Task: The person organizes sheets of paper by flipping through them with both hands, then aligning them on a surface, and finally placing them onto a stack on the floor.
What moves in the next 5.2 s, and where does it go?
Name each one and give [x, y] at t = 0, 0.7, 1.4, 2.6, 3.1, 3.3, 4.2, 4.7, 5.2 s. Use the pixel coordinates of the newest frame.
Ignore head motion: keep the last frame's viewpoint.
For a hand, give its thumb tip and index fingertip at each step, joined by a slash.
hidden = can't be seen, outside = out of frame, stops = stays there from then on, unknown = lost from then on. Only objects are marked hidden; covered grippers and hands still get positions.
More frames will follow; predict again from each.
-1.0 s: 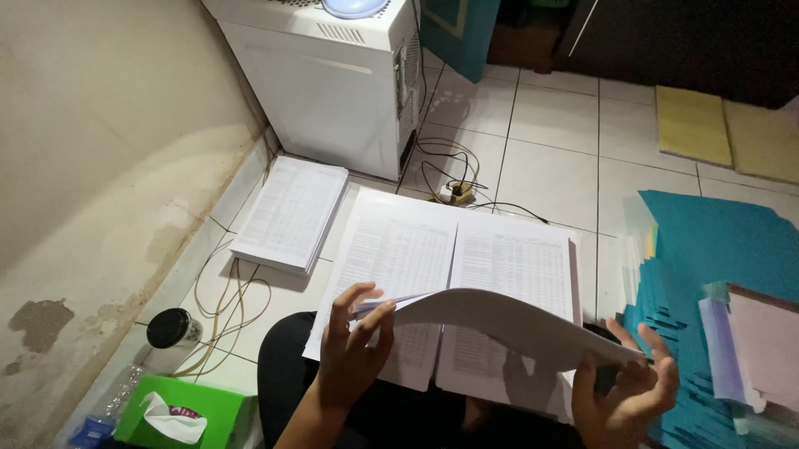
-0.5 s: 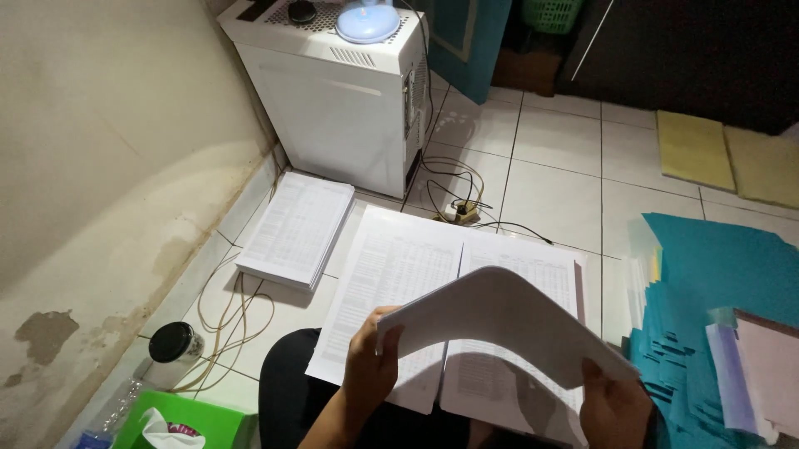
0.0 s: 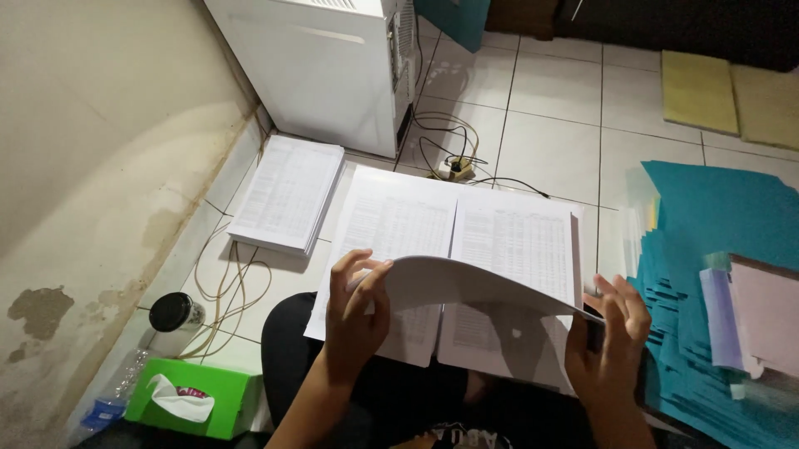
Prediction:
bundle of printed white sheets: [474, 284] [483, 269] [478, 293] [456, 268] [447, 257] [514, 246] [428, 247] [431, 181] [412, 204]
left hand: [373, 279]/[389, 266] [375, 279]/[347, 257] [379, 282]/[330, 241] [366, 274]/[357, 261] [363, 274]/[319, 252] [455, 332]/[428, 285] [351, 318]/[357, 318] [336, 246]/[333, 232] [329, 241]/[327, 239]
right hand: [581, 315]/[596, 296] [599, 306]/[654, 283] [573, 293]/[642, 254] [476, 283]/[495, 263] [475, 280]/[482, 269] [490, 283]/[493, 273] [490, 269]/[487, 247] [470, 241]/[471, 216] [434, 234]/[435, 234]

